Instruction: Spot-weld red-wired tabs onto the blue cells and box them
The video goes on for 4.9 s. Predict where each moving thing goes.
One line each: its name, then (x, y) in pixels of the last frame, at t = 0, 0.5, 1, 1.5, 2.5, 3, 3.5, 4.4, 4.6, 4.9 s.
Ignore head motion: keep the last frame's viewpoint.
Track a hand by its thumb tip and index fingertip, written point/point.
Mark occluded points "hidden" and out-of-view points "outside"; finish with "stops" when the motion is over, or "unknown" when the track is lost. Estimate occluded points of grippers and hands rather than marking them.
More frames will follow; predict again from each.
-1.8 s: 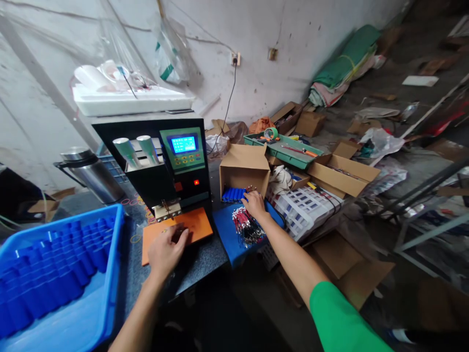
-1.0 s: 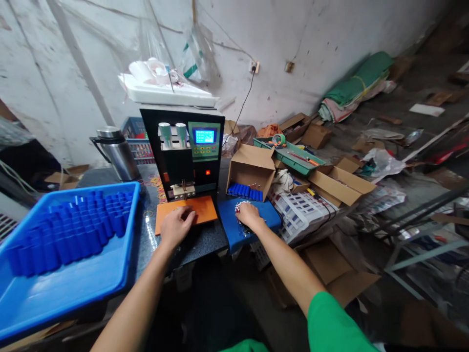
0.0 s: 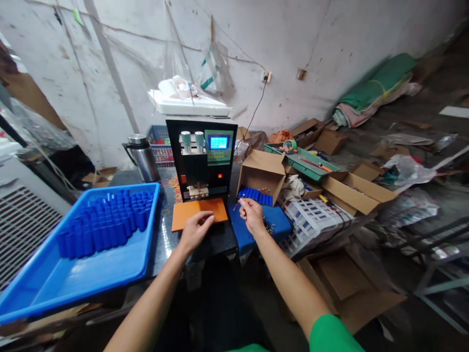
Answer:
red and black tabbed wire lead: (239, 203) (209, 219) (200, 232) (207, 217) (213, 208) (207, 203) (206, 202) (207, 202) (207, 202) (209, 206)
left hand: (214, 215)/(214, 213) (212, 223)/(214, 226) (201, 237)/(202, 242) (144, 230)/(140, 227) (206, 210)/(206, 208) stops
right hand: (240, 199)/(241, 202) (211, 217)/(212, 220) (201, 232)/(204, 234) (204, 217)/(206, 219) (213, 204)/(213, 208) (205, 201)/(204, 204) (204, 201)/(204, 205) (204, 201)/(204, 204) (206, 202)/(206, 204) (209, 206)/(210, 210)

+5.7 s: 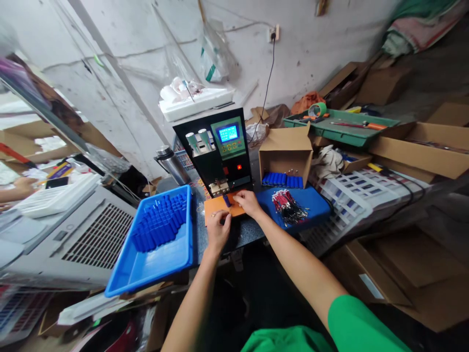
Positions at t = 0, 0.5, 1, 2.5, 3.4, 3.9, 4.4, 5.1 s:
left hand: (230, 214)/(230, 214) (230, 209)/(230, 210) (232, 211)/(232, 199) (228, 201)/(229, 199) stops
right hand: (234, 196)/(237, 202) (230, 206)/(231, 206) (236, 197)/(238, 201) (234, 194)/(236, 200) (226, 194)/(227, 198) (226, 194)/(227, 198) (226, 193)/(228, 199) (233, 197)/(235, 193)

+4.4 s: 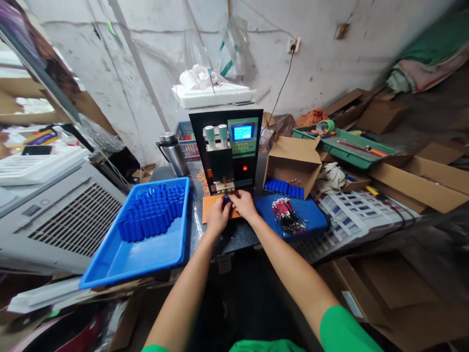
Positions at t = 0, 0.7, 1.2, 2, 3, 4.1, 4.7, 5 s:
blue cylindrical battery cell: (226, 200) (237, 196) (286, 181) hidden hidden hidden hidden hidden
red and black tabbed wire lead: hidden hidden hidden hidden hidden (277, 192) (246, 205) (234, 215)
left hand: (229, 202)/(230, 199) (232, 203)/(230, 197) (233, 201)/(230, 199) (233, 203)/(231, 199) (232, 206)/(233, 202) (233, 205)/(231, 201) (245, 216)/(244, 216) (234, 219)/(234, 221)
right hand: (229, 193)/(230, 199) (236, 197)/(238, 194) (286, 184)/(288, 181) (277, 196)/(276, 198) (272, 212)/(273, 215) (276, 184)/(276, 189) (246, 198)/(246, 203) (234, 212)/(236, 214)

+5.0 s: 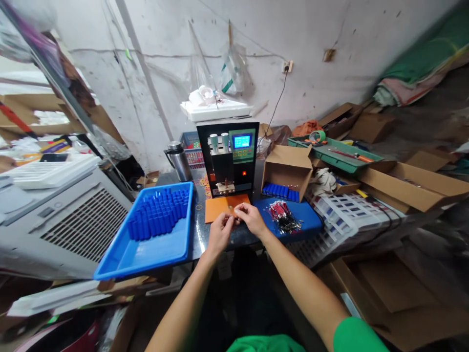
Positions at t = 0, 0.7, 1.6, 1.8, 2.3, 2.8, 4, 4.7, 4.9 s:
blue cylindrical battery cell: hidden (183, 215) (219, 202) (222, 201) (227, 201) stops
red and black tabbed wire lead: (234, 213) (237, 208) (238, 204) (236, 202) (238, 199) (232, 195) (232, 196) (237, 200) (237, 201)
left hand: (234, 216)/(234, 219) (182, 222)/(185, 209) (224, 203)/(220, 198) (228, 205)/(227, 203) (232, 203)/(232, 202) (231, 203)/(231, 198) (231, 203)/(232, 199) (223, 211)/(223, 209) (228, 216)/(228, 216)
right hand: (234, 210)/(235, 212) (234, 208)/(236, 211) (238, 202)/(238, 205) (238, 201)/(238, 204) (238, 199)/(238, 202) (231, 194)/(231, 198) (232, 198)/(233, 200) (235, 200)/(237, 207) (235, 199)/(237, 206)

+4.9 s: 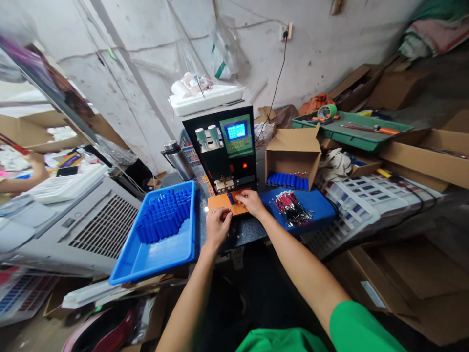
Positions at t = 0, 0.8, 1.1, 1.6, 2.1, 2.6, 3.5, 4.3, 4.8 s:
left hand: (230, 213)/(231, 213) (232, 211)/(234, 199) (234, 211)/(236, 199) (234, 196)/(231, 203) (235, 199)/(234, 198) (234, 200)/(233, 194) stops
right hand: (236, 195)/(239, 202) (238, 197)/(239, 201) (241, 196)/(242, 200) (239, 194)/(242, 199) (239, 192)/(240, 195) (233, 191)/(234, 195) (232, 191)/(232, 195) (234, 192)/(236, 198) (229, 196)/(231, 197)

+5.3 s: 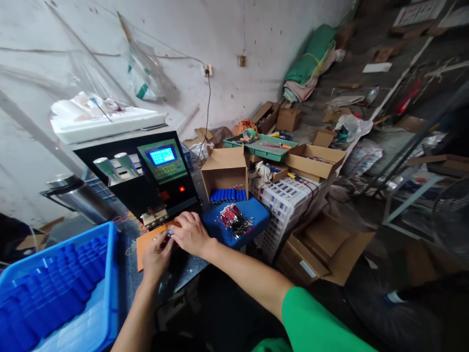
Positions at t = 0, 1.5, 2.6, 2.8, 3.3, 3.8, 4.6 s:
blue cylindrical battery cell: (171, 232) (236, 194) hidden hidden hidden hidden hidden
red and black tabbed wire lead: hidden hidden (220, 219) (222, 211) (196, 230) (170, 258) (179, 246)
left hand: (173, 236)/(173, 232) (178, 237)/(176, 233) (177, 239)/(178, 235) (177, 239)/(178, 235) (185, 248)/(186, 243) (172, 264)/(177, 265) (78, 325)/(70, 314)
right hand: (171, 235)/(170, 231) (238, 197)/(235, 197) (217, 216)/(219, 219) (218, 204)/(222, 207) (192, 226)/(197, 228) (168, 261)/(173, 261) (176, 246)/(181, 247)

